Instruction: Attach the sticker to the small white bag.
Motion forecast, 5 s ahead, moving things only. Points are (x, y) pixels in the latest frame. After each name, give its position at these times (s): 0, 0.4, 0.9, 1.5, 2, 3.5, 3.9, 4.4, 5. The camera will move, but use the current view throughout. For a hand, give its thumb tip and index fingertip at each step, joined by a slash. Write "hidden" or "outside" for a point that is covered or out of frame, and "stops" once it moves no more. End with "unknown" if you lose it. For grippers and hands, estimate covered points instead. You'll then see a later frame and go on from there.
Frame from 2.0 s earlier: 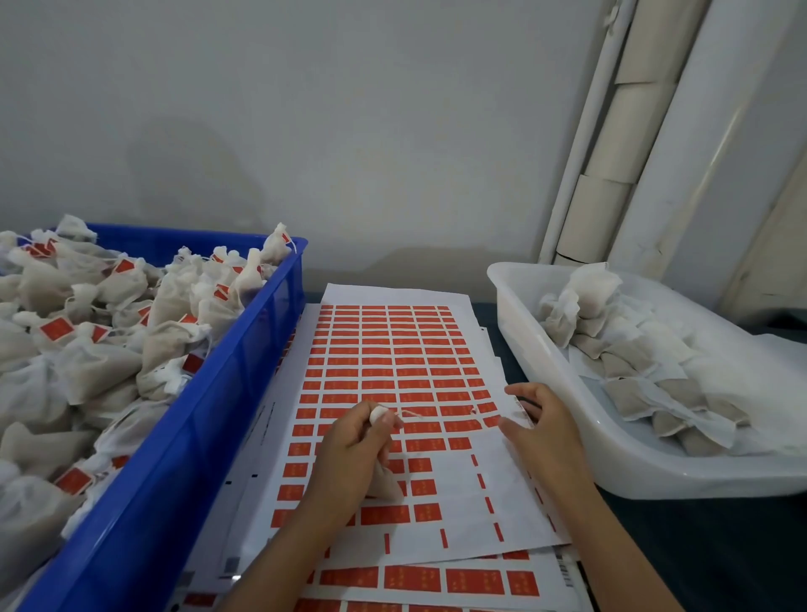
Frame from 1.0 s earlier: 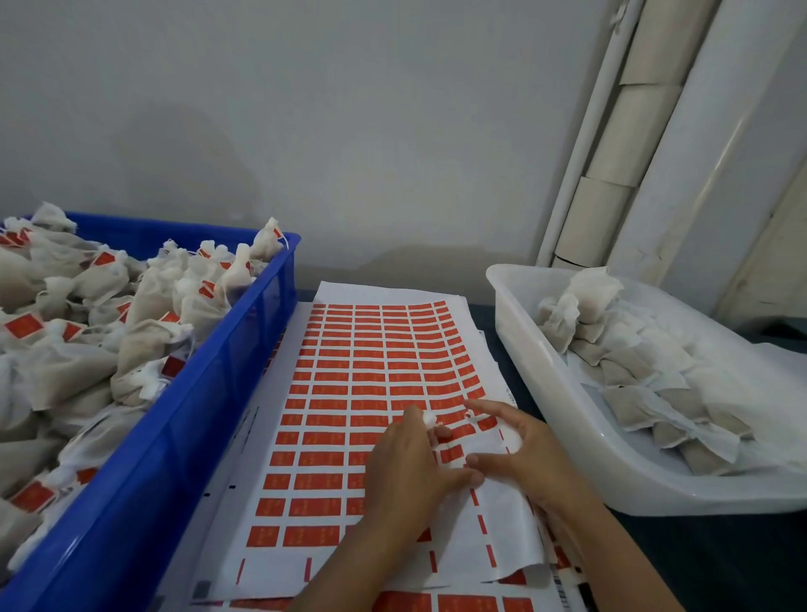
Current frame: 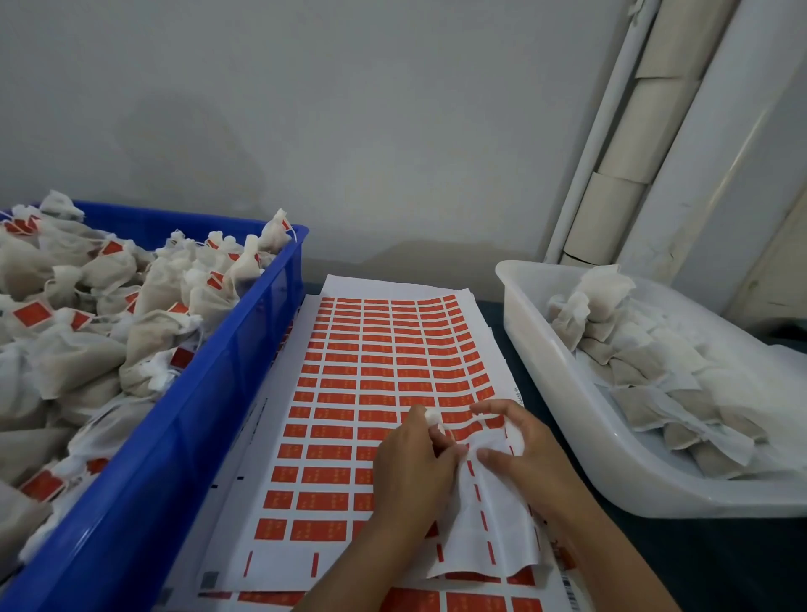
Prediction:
small white drawstring bag: (434, 425) (424, 421) (414, 418) (392, 444) (398, 418) (436, 481) (437, 483) stops
red sticker label: (458, 450) (453, 449) (450, 446) (406, 409) (459, 422) (504, 389) (478, 393) (489, 399) (472, 399)
left hand: (464, 437)/(445, 422) (452, 429)/(428, 403) (443, 427)/(417, 401) (391, 399)/(362, 389) (441, 409)/(427, 408) (436, 402)/(448, 413) (438, 406)/(443, 403) (444, 409)/(441, 402) (444, 410)/(442, 404)
right hand: (467, 444)/(476, 411) (466, 449)/(483, 392) (447, 447)/(446, 421) (445, 445)/(451, 418) (434, 434)/(453, 420) (503, 399)/(499, 393) (487, 410)/(487, 409) (492, 404)/(499, 395) (492, 403)/(484, 392)

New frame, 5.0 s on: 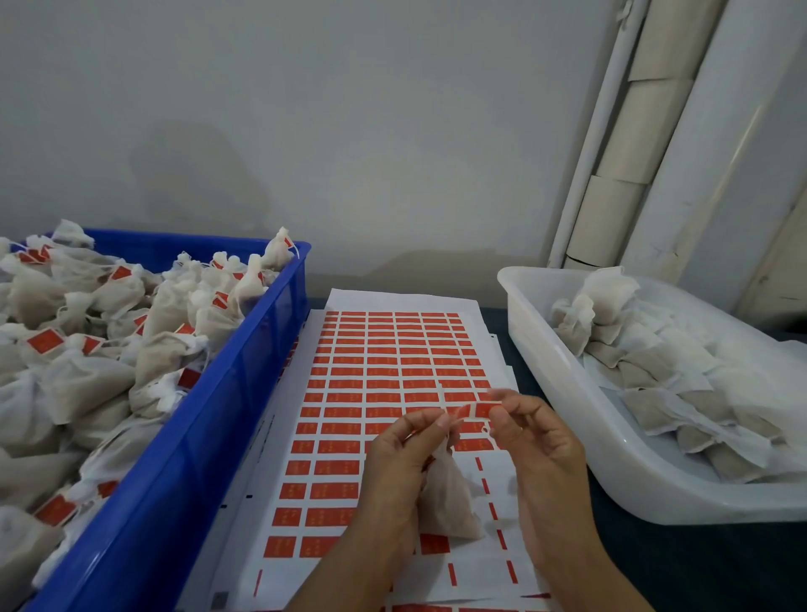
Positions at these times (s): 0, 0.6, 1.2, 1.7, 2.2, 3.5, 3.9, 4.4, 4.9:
red sticker label: (475, 410) (452, 418) (459, 416) (458, 418) (464, 417) (473, 431) (462, 423) (463, 419) (473, 429)
left hand: (450, 421)/(448, 415) (446, 422)/(448, 413) (447, 428)/(452, 415) (452, 427)/(457, 415) (465, 425)/(465, 412) (459, 419)/(466, 433) (448, 417)/(455, 426) (458, 420)/(462, 425) (468, 426)/(471, 428)
right hand: (497, 413)/(489, 401) (463, 417)/(468, 416) (462, 415)/(472, 416) (461, 414)/(473, 418) (465, 413)/(475, 420) (477, 422)/(481, 415) (474, 425)/(475, 408) (478, 422)/(473, 423) (474, 422)/(475, 422)

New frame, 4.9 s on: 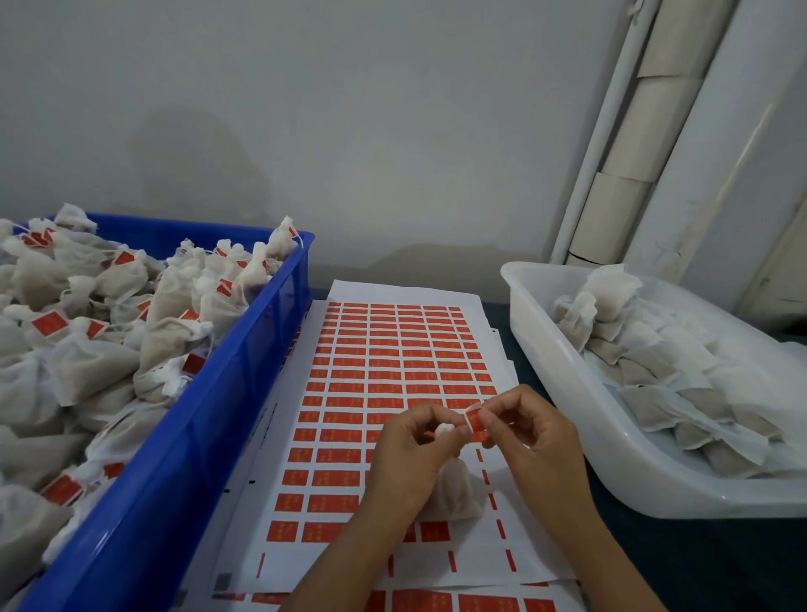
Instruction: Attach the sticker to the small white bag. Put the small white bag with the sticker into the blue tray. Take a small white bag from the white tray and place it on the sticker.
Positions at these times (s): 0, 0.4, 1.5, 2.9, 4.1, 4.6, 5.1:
small white drawstring bag: (453, 487) (453, 487) (451, 488) (261, 219) (235, 263) stops
red sticker label: (475, 420) (475, 421) (470, 423) hidden (232, 243) stops
left hand: (470, 417)/(473, 419) (469, 419)/(477, 421) (470, 426)/(471, 432) (247, 223)/(248, 229) (420, 402)/(418, 377) (415, 410)/(415, 404) (414, 405)/(409, 406)
right hand: (477, 413)/(477, 413) (475, 417)/(477, 411) (474, 411)/(457, 425) (472, 414)/(463, 454) (473, 413)/(465, 431) (520, 288)/(512, 286) (580, 320)/(578, 319)

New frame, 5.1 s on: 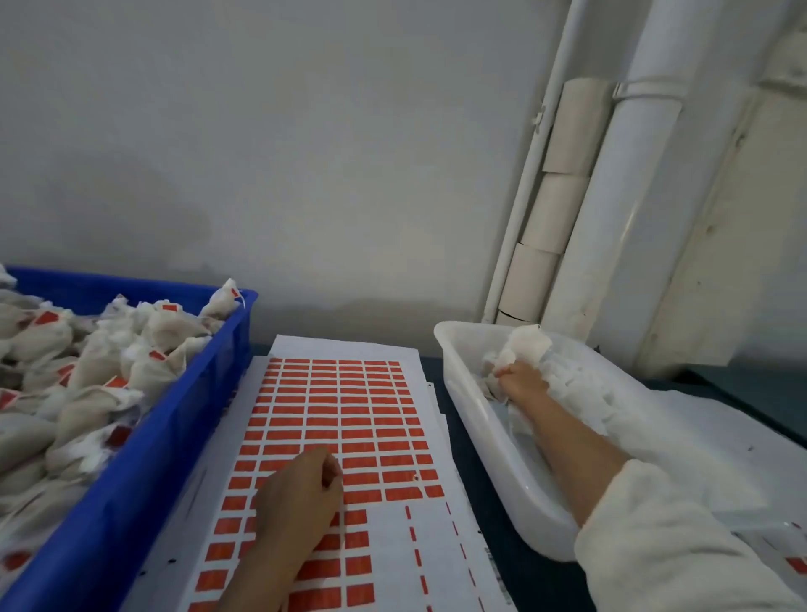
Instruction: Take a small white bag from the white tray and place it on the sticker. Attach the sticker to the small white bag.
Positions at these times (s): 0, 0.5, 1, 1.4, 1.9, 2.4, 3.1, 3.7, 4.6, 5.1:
small white drawstring bag: (499, 382) (511, 377) (449, 341) (367, 467) (372, 482) (360, 500) (336, 502) (331, 495) (330, 499) (334, 503)
left hand: (347, 465)/(342, 466) (346, 463)/(340, 462) (339, 458)/(335, 453) (357, 446)/(358, 439) (388, 479)/(385, 460) (368, 470)/(360, 464) (369, 476)/(354, 480) (350, 460)/(351, 459) (357, 469)/(352, 469) (358, 467)/(356, 470)
right hand: (501, 375)/(501, 374) (523, 360)/(513, 362) (472, 327)/(461, 326) (381, 444)/(378, 449) (348, 468)/(356, 447) (378, 458)/(380, 455) (370, 477)/(368, 479) (356, 488)/(364, 485) (345, 494)/(346, 467) (349, 486)/(358, 484)

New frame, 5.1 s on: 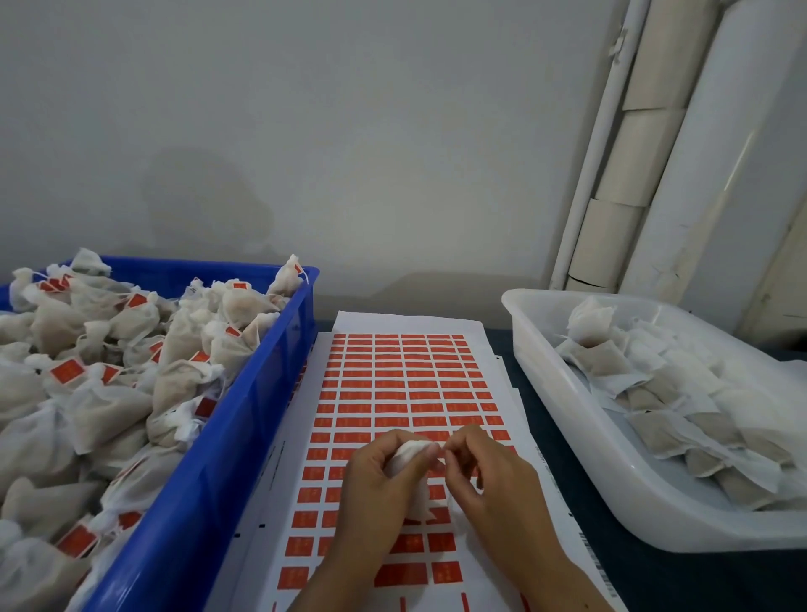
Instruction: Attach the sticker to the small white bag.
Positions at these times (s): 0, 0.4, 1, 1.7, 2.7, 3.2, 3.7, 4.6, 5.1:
small white drawstring bag: (415, 477) (422, 482) (425, 497) (418, 473) (419, 481) (415, 490) (422, 481) (437, 490) (436, 488)
left hand: (437, 441)/(435, 444) (426, 439)/(434, 450) (427, 432)/(444, 462) (411, 435)/(420, 419) (423, 444)/(420, 422) (426, 445)/(425, 428) (416, 446)/(424, 432) (447, 455)/(430, 431) (447, 455)/(428, 430)
right hand: (428, 460)/(438, 459) (434, 453)/(443, 446) (437, 455)/(446, 449) (424, 467)/(432, 468) (426, 466)/(425, 463) (411, 477)/(408, 445) (427, 469)/(429, 452) (447, 450)/(435, 459) (449, 436)/(443, 436)

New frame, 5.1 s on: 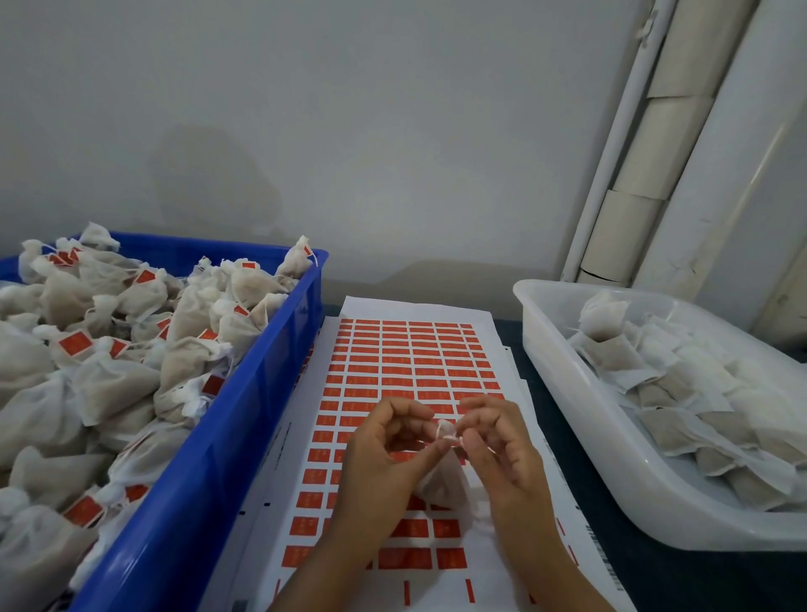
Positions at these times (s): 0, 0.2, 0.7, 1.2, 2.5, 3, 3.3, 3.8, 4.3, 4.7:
small white drawstring bag: (444, 474) (443, 477) (442, 479) (441, 478) (440, 485) (440, 484) (441, 485) (445, 483) (443, 491) (439, 485)
left hand: (457, 442)/(438, 416) (448, 446)/(436, 423) (442, 441)/(435, 423) (438, 434)/(439, 426) (437, 448)/(445, 435) (440, 449)/(447, 447) (434, 447)/(443, 443) (445, 450)/(449, 438) (458, 447)/(455, 445) (453, 433)/(448, 434)
right hand: (459, 423)/(452, 422) (467, 426)/(449, 411) (454, 437)/(441, 434) (454, 435)/(438, 444) (446, 443)/(446, 448) (452, 452)/(450, 444) (460, 458)/(450, 440) (450, 459)/(447, 448) (454, 466)/(457, 456) (463, 450)/(470, 448)

